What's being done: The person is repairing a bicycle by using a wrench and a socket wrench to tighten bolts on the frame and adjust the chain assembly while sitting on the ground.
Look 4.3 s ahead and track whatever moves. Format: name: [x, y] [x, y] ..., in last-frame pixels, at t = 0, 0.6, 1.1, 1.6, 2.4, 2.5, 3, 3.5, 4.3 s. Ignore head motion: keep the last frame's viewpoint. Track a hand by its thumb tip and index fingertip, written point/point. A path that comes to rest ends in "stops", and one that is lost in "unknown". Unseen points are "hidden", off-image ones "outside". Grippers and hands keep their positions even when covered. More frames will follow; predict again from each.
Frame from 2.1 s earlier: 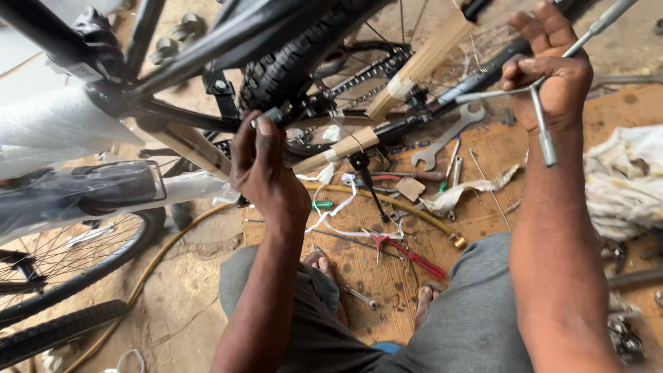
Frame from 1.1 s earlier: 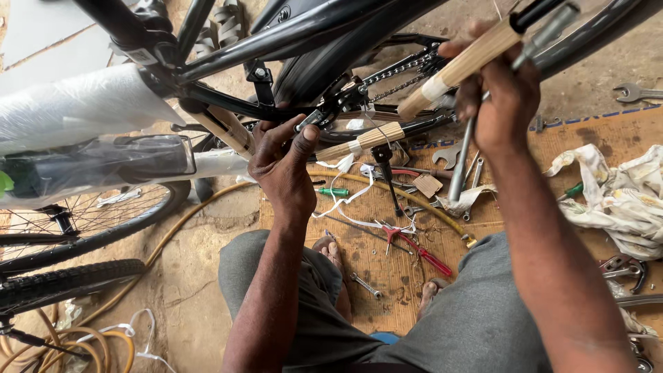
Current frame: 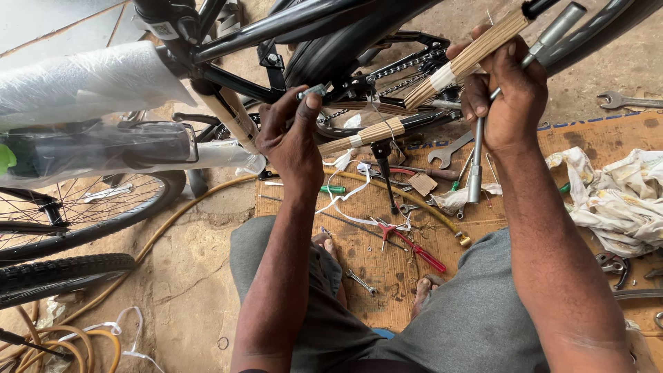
Y-shaped metal socket wrench: [487, 100] [485, 101] [481, 99] [484, 98] [554, 133] [582, 167] [428, 243] [434, 242] [403, 259]
black bicycle with protective wrapping: [285, 62] [290, 64] [286, 60] [289, 55] [278, 58] [276, 52] [274, 71] [273, 63] [269, 59]
left hand: [312, 101]/[306, 92] [324, 115]/[317, 107] [308, 93]/[302, 86] [302, 90]/[295, 83] [317, 109]/[305, 100] [318, 108]/[304, 98] [310, 108]/[303, 119] [309, 106]/[301, 118] [305, 107]/[293, 90]
right hand: [510, 48]/[475, 40] [507, 47]/[472, 39] [504, 45]/[473, 37] [510, 42]/[471, 37] [625, 71]/[591, 69] [623, 107]/[580, 123] [418, 251]/[438, 252] [410, 248]/[411, 244] [410, 263]/[395, 262]

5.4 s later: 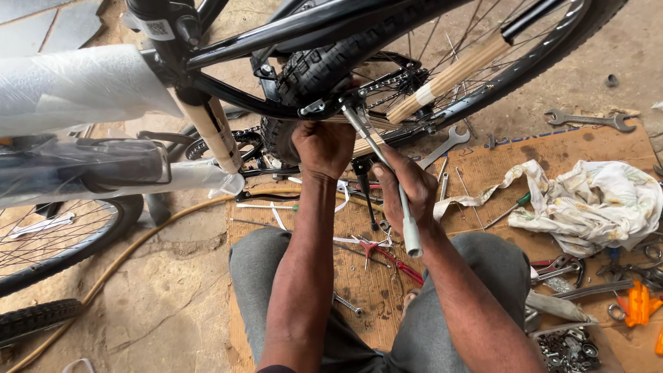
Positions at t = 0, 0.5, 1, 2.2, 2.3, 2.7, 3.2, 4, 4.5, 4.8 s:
Y-shaped metal socket wrench: [394, 176] [375, 182] [384, 180] [381, 178] [386, 185] [383, 192] [379, 210] [372, 237] stops
black bicycle with protective wrapping: [278, 78] [278, 75] [291, 73] [286, 79] [281, 74] [272, 68] [272, 68] [277, 66] [284, 66] [281, 72]
left hand: [317, 105]/[332, 84] [320, 98]/[341, 70] [329, 100]/[349, 75] [322, 105]/[338, 83] [318, 107]/[327, 94] [299, 139]/[282, 118] [303, 107]/[303, 100] [329, 135]/[324, 117] [339, 130]/[264, 103] [333, 127]/[260, 96]
right hand: [381, 165]/[383, 147] [359, 166]/[373, 141] [370, 161]/[380, 138] [372, 170]/[374, 150] [380, 172]/[378, 154] [374, 189]/[368, 180] [384, 160]/[385, 147] [335, 120]/[331, 105] [335, 113]/[337, 96] [356, 114]/[352, 104]

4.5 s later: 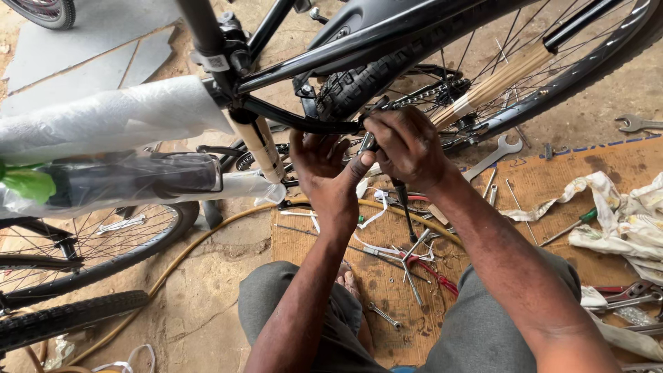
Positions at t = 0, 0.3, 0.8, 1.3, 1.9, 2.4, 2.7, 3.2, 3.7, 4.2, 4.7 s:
left hand: [369, 156]/[298, 126] [363, 154]/[294, 120] [347, 138]/[294, 110] [345, 136]/[288, 113] [365, 145]/[313, 121] [361, 146]/[318, 123] [361, 143]/[317, 124] [358, 143]/[317, 125] [341, 127]/[317, 128] [370, 157]/[282, 118] [361, 148]/[293, 119]
right hand: [367, 138]/[368, 121] [388, 136]/[384, 127] [521, 89]/[521, 92] [572, 83]/[578, 75] [600, 47]/[583, 36] [488, 91]/[484, 67] [495, 81]/[491, 73] [483, 87]/[486, 68] [478, 95]/[483, 72] [468, 84]/[474, 55] [475, 91]/[477, 73]

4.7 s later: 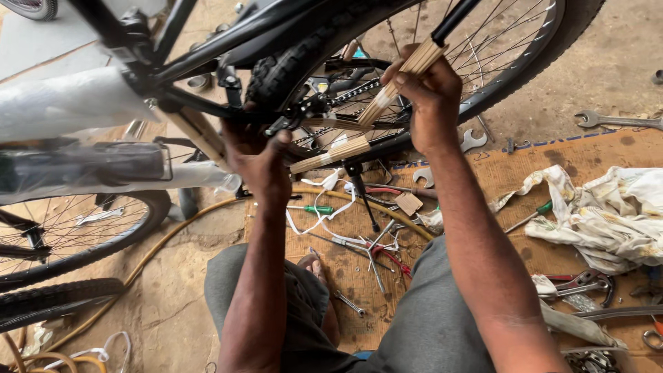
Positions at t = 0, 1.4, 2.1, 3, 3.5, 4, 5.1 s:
black bicycle with protective wrapping: [247, 85] [254, 92] [244, 94] [252, 87] [291, 109] [281, 117] [220, 94]
left hand: [288, 131]/[228, 103] [287, 135]/[257, 115] [273, 129]/[253, 116] [261, 111]/[248, 111] [249, 107]/[229, 94] [252, 114]/[221, 92] [265, 139]/[237, 108]
right hand: [397, 76]/[400, 58] [410, 88]/[410, 56] [398, 77]/[399, 61] [400, 80]/[409, 61] unknown

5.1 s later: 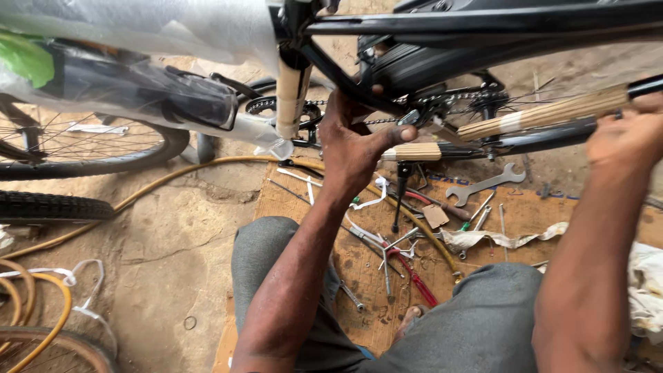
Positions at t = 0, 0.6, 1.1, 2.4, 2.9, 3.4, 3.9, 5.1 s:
Y-shaped metal socket wrench: [384, 250] [384, 250] [384, 250] [384, 250] [384, 250] [398, 248] [403, 243] [445, 171]
black bicycle with protective wrapping: [375, 64] [373, 62] [372, 60] hidden hidden [418, 132] [392, 57] [379, 56]
left hand: [417, 132]/[372, 84] [407, 123]/[368, 88] [402, 93]/[365, 87] unknown
right hand: [647, 98]/[643, 78] [562, 105]/[567, 90] [557, 110]/[571, 87] [416, 289]/[415, 283] [383, 253]/[384, 246] [390, 261]/[395, 249] [399, 244]/[404, 238] [454, 172]/[459, 161]

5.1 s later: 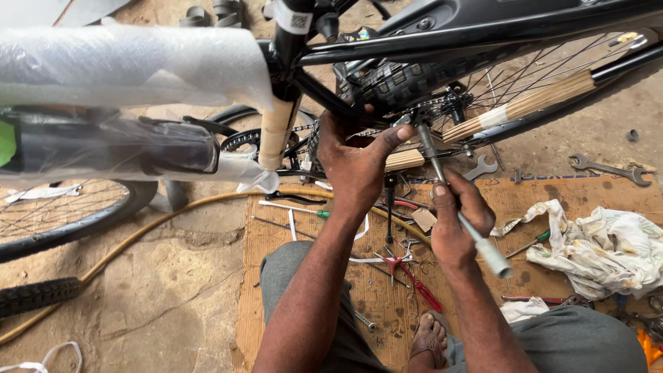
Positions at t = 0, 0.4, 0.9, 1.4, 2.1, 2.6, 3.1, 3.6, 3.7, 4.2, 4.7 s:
Y-shaped metal socket wrench: [450, 197] [456, 197] [483, 203] [501, 203] [501, 225] [421, 250] [405, 276] stops
black bicycle with protective wrapping: [352, 83] [357, 82] [362, 87] [360, 86] [365, 88] [363, 88] [361, 95] [357, 96] [358, 103] [351, 102] [355, 97]
left hand: [408, 128]/[362, 108] [411, 130]/[365, 110] [408, 131]/[362, 112] [408, 134]/[360, 111] [422, 149]/[363, 108] [409, 145]/[358, 118] [406, 147]/[345, 113] [396, 143]/[346, 119] [397, 151]/[339, 118] [403, 155]/[350, 126] [399, 145]/[350, 126]
right hand: [440, 184]/[442, 172] [438, 183]/[440, 171] [443, 178]/[441, 159] [451, 175]/[446, 154] [447, 192]/[448, 172] [399, 241]/[394, 235] [439, 218]/[436, 205] [573, 98]/[571, 90] [571, 87]/[561, 75] [504, 116]/[500, 111] [511, 130]/[510, 110]

